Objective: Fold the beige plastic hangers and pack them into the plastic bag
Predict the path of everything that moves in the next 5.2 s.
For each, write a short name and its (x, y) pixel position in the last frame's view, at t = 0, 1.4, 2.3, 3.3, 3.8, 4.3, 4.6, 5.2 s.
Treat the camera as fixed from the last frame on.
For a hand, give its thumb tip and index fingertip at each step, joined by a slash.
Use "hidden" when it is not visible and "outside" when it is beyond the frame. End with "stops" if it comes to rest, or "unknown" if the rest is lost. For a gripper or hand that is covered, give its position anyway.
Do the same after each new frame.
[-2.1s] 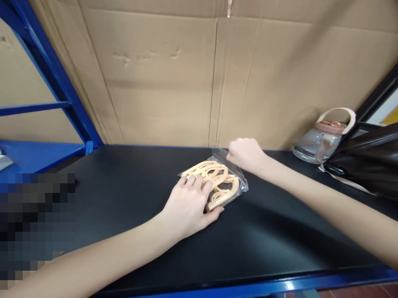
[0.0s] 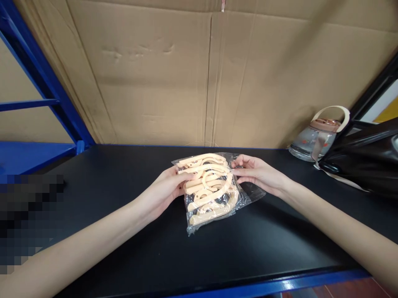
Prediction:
clear plastic bag: (216, 190) (216, 185) (159, 137) (232, 172) (219, 195) (217, 193) (273, 158) (279, 159)
bunch of beige folding hangers: (210, 189) (213, 182) (228, 176) (217, 193) (217, 193) (217, 193) (218, 191) (201, 173)
left hand: (200, 174)/(203, 164) (194, 174)/(197, 177) (137, 137)/(141, 136) (172, 139)/(190, 146) (187, 167)/(193, 160) (194, 169)/(191, 166) (209, 194)/(217, 173) (194, 197)/(211, 181)
right hand: (234, 173)/(240, 167) (228, 170)/(218, 162) (236, 161)/(228, 162) (241, 158)/(235, 160) (237, 163)/(227, 157) (235, 171)/(234, 167) (290, 156)/(291, 156) (227, 192)/(216, 174)

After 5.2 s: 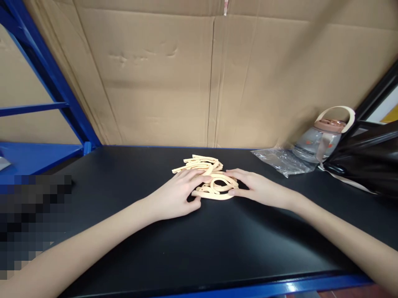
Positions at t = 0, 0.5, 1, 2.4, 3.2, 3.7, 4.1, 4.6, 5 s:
bunch of beige folding hangers: (204, 174) (194, 165) (191, 162) stops
beige plastic folding hanger: (218, 187) (230, 173) (257, 169) (200, 207) (198, 212) stops
beige plastic folding hanger: hidden hidden hidden hidden (206, 194) (196, 205) (197, 218) (190, 213) (212, 205)
left hand: (197, 197)/(214, 182) (200, 190)/(220, 176) (213, 198)/(216, 184) (208, 185)/(207, 203) (217, 187)/(218, 189) (214, 184)/(203, 202) (222, 198)/(203, 212) (200, 192)/(195, 194) (204, 188)/(221, 169)
right hand: (230, 193)/(218, 175) (236, 161)/(237, 169) (249, 149)/(254, 160) (215, 173)/(214, 178) (241, 158)/(241, 155) (224, 188)/(217, 195) (224, 179)/(227, 190) (225, 191)/(223, 190) (215, 186)/(218, 192)

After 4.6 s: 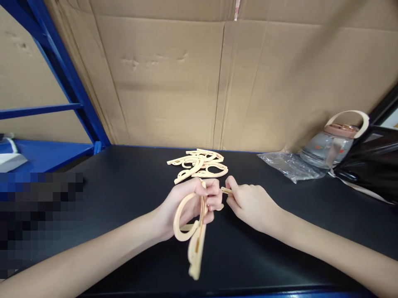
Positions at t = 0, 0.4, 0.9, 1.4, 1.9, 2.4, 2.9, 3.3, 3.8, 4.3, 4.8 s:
beige plastic folding hanger: (199, 215) (221, 208) (229, 212) (234, 220) (246, 191) (221, 179) (220, 184) (210, 200) (215, 204) (219, 204) (213, 206)
left hand: (212, 195)/(206, 196) (215, 191)/(230, 172) (230, 190)/(219, 217) (229, 203)/(219, 227) (221, 185)/(212, 194) (210, 168)/(207, 177) (213, 179)/(210, 185) (223, 186)/(221, 202) (230, 192)/(223, 210) (227, 191)/(226, 209) (220, 189)/(216, 193)
right hand: (233, 194)/(230, 193) (225, 189)/(227, 196) (228, 195)/(228, 200) (233, 190)/(232, 197) (247, 162)/(245, 164) (230, 187)/(233, 187) (229, 188)/(231, 187) (230, 187)/(229, 187) (242, 202)/(231, 202) (238, 197)/(235, 201) (239, 182)/(234, 181)

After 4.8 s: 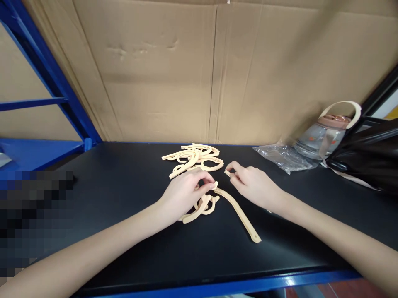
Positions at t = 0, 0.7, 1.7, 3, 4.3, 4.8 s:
beige plastic folding hanger: (185, 164) (186, 149) (209, 166) (211, 204) (206, 172) (215, 198)
left hand: (215, 181)/(211, 186) (189, 151)/(187, 145) (211, 158)/(216, 162) (229, 183)/(227, 199) (205, 166)/(201, 176) (227, 181)/(224, 196)
right hand: (233, 175)/(229, 174) (229, 175)/(227, 172) (244, 153)/(245, 159) (241, 184)/(232, 189) (232, 171)/(227, 168) (234, 185)/(226, 185)

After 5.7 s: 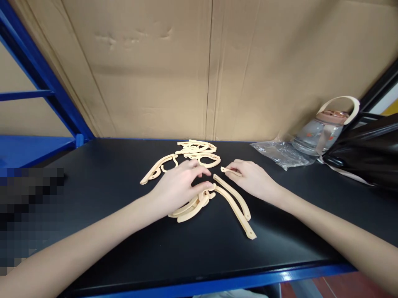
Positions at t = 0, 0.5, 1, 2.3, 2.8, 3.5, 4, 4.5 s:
beige plastic folding hanger: (159, 167) (154, 170) (209, 186) (230, 174) (220, 160) (199, 174) (208, 195) (207, 198)
left hand: (211, 178)/(207, 177) (161, 164)/(157, 166) (222, 175)/(223, 181) (211, 171)/(208, 189) (210, 162)/(210, 186) (203, 167)/(204, 178) (220, 177)/(215, 194) (217, 179)/(214, 198)
right hand: (227, 170)/(228, 179) (222, 172)/(221, 175) (219, 171)/(212, 176) (243, 150)/(237, 158) (239, 150)/(244, 151) (231, 167)/(226, 164) (223, 183)/(220, 181) (235, 188)/(222, 186)

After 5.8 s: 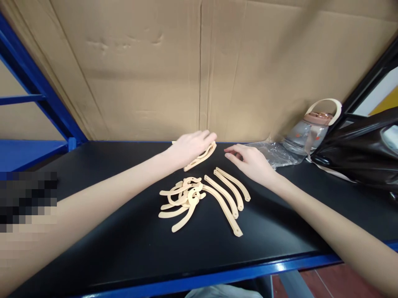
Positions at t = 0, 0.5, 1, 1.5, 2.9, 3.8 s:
beige plastic folding hanger: (201, 155) (213, 172) (208, 177) (214, 169) (207, 153) (200, 186)
left hand: (204, 145)/(211, 144) (216, 156)/(214, 164) (220, 167)/(203, 172) (222, 155)/(212, 164) (207, 148)/(205, 163) (208, 169)/(208, 187)
right hand: (227, 154)/(224, 152) (220, 157)/(216, 155) (219, 167)/(216, 169) (223, 156)/(222, 163) (225, 155)/(224, 153) (214, 173)/(210, 170)

